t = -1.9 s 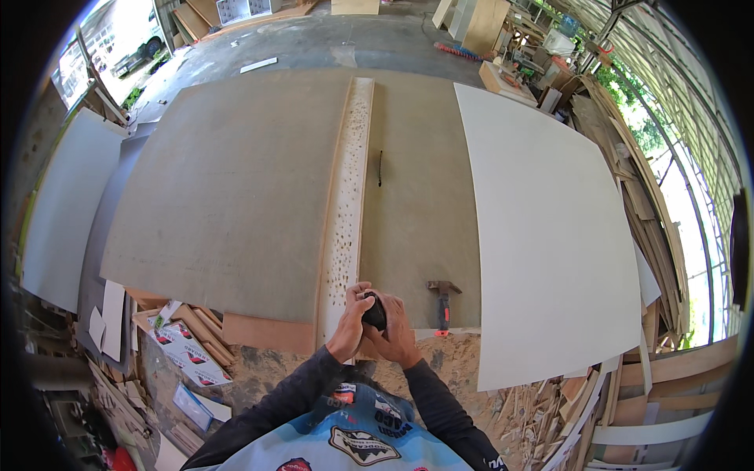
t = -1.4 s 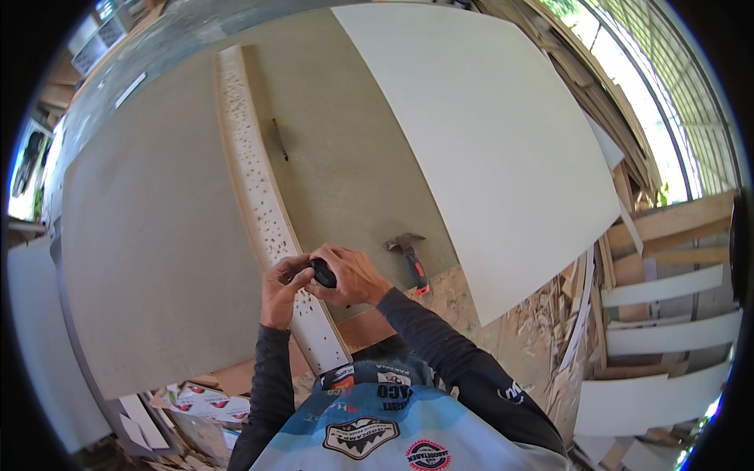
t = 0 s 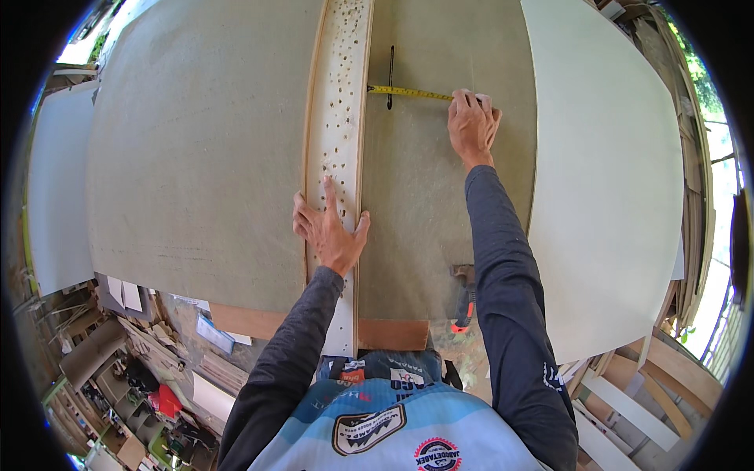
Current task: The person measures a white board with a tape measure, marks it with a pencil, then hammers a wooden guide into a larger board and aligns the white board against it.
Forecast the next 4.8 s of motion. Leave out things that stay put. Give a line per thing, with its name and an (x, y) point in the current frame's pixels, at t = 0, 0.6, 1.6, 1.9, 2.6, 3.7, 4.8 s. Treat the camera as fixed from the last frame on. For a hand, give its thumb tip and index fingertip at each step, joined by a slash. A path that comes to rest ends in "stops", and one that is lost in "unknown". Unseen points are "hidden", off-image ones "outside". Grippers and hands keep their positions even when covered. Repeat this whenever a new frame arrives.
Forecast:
long wooden guide with holes: (336, 135) (336, 144) (335, 141) (336, 139) (336, 135) (338, 119) (339, 118)

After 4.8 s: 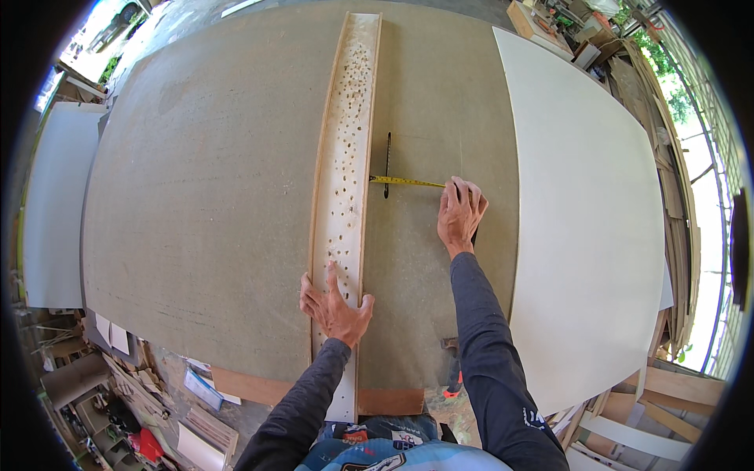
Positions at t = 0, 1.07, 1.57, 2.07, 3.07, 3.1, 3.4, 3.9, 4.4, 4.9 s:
black and yellow tape measure: (462, 192) (461, 192) (282, 247) (258, 298) stops
claw hammer with red and black handle: (454, 363) (454, 363) (454, 363) (454, 363) (396, 360) (385, 360) (348, 386) (341, 374) (340, 360) (363, 323)
long wooden guide with holes: (342, 205) (342, 201) (346, 219) stops
left hand: (360, 298)/(331, 262) (363, 296)/(331, 263) (370, 295)/(340, 263) (367, 285)/(333, 259) (361, 247)/(331, 209) stops
right hand: (448, 191)/(450, 184) (448, 191)/(450, 183) (277, 265)/(269, 249) (324, 305)/(331, 287) (390, 374)/(401, 363) (383, 374)/(395, 362) (347, 399)/(355, 385) (345, 391)/(349, 378) (354, 377)/(359, 363) (367, 338)/(375, 332)

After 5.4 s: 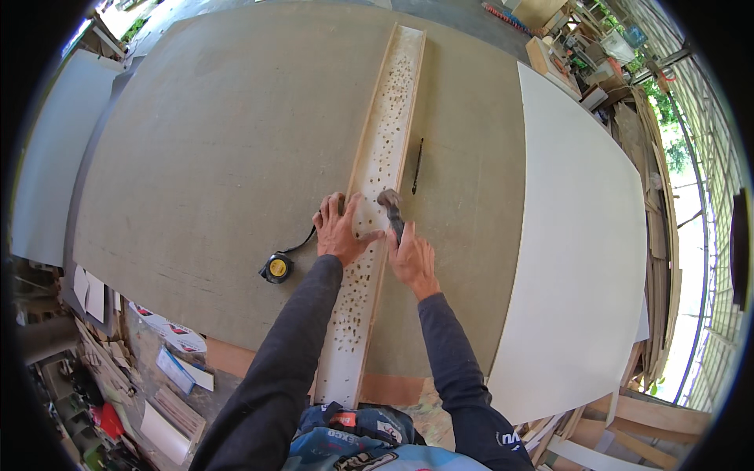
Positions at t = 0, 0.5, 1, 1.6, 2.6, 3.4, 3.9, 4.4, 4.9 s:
claw hammer with red and black handle: (394, 215) (392, 196) (433, 68) (422, 85) (266, 171) stops
large white board: (580, 247) (580, 247) (580, 247) (580, 247) (567, 273) (559, 267) (551, 261) (556, 270) (560, 263)
right hand: (395, 229)/(407, 232) (391, 213)/(402, 219) (425, 74)/(433, 86) (423, 87)/(434, 92) (475, 372)/(475, 367) (485, 438)/(483, 435) (524, 418)/(524, 414) (577, 393)/(572, 389) (585, 377)/(581, 372)

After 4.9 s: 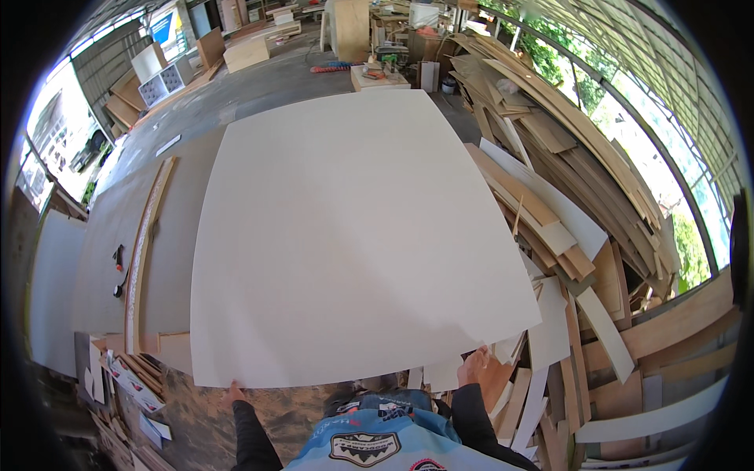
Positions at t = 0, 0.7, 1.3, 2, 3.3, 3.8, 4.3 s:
black and yellow tape measure: (118, 291) (118, 291) (118, 291) (118, 291) (125, 300) (169, 313) (241, 414)
large white board: (353, 235) (336, 223) (332, 229) (335, 217) (340, 224) stops
left hand: (231, 378)/(232, 381) (327, 343)/(332, 345) (327, 347)/(335, 350) (329, 350)/(337, 353) (131, 306)/(122, 302) (199, 334)/(196, 317) (251, 402)/(251, 393)
right hand: (484, 345)/(478, 342) (426, 319)/(416, 322) (394, 308)/(384, 307) (396, 310)/(384, 311) (387, 402)/(390, 407) (195, 340)/(188, 308) (260, 415)/(270, 405)

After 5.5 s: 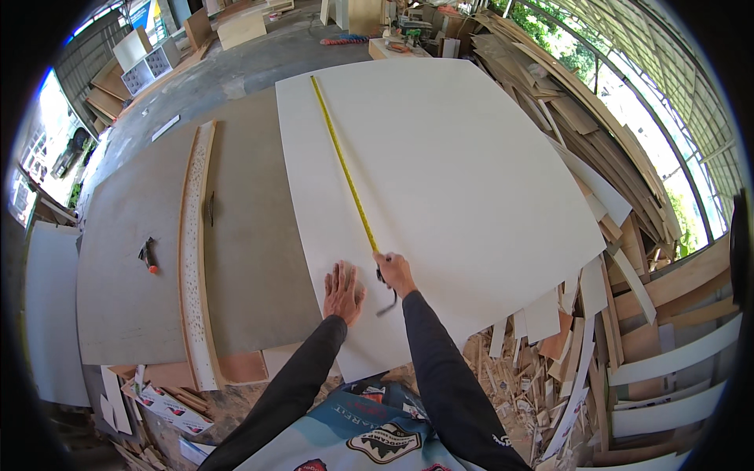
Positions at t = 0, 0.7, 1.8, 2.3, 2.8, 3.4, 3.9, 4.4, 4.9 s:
black and yellow tape measure: (384, 271) (391, 292) (437, 387) (433, 387) (432, 386) (369, 361) (282, 370) (215, 366) (181, 336)
right hand: (374, 252)/(380, 267) (382, 288)/(392, 288) (411, 389)/(424, 381) (410, 389)/(424, 380) (413, 388)/(425, 379) (383, 348)/(388, 335) (296, 365)/(300, 358) (246, 380)/(236, 361) (445, 332)/(444, 330)

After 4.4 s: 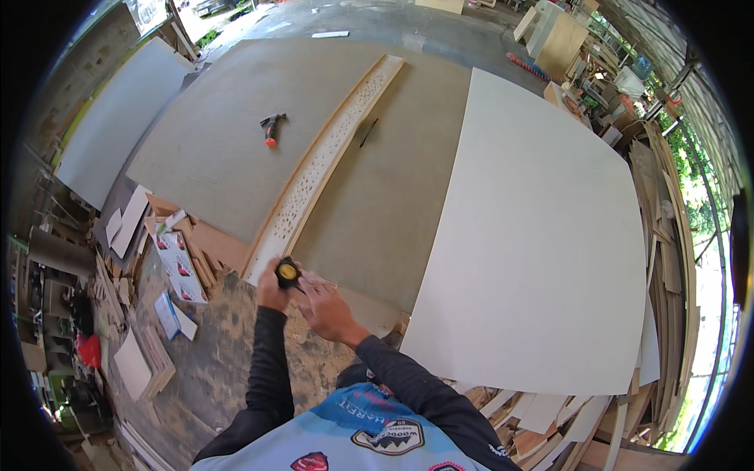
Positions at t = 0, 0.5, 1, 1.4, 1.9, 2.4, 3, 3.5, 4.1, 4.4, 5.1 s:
black and yellow tape measure: (286, 273) (248, 219) (248, 233) stops
large white board: (542, 241) (542, 241) (542, 241) (557, 270) (535, 254) (557, 267) (552, 335) outside outside outside outside
left hand: (272, 256)/(287, 257) (254, 220)/(247, 212) (314, 274)/(295, 264) (383, 369)/(383, 365) (453, 380)/(453, 377) (441, 351)/(437, 347) (438, 396)/(436, 389) outside outside outside outside
right hand: (304, 304)/(305, 280) (488, 370)/(488, 368) (508, 421)/(504, 420) (534, 373)/(541, 368) (500, 342)/(494, 339) (550, 373)/(540, 364) (584, 406)/(583, 400) outside outside outside outside

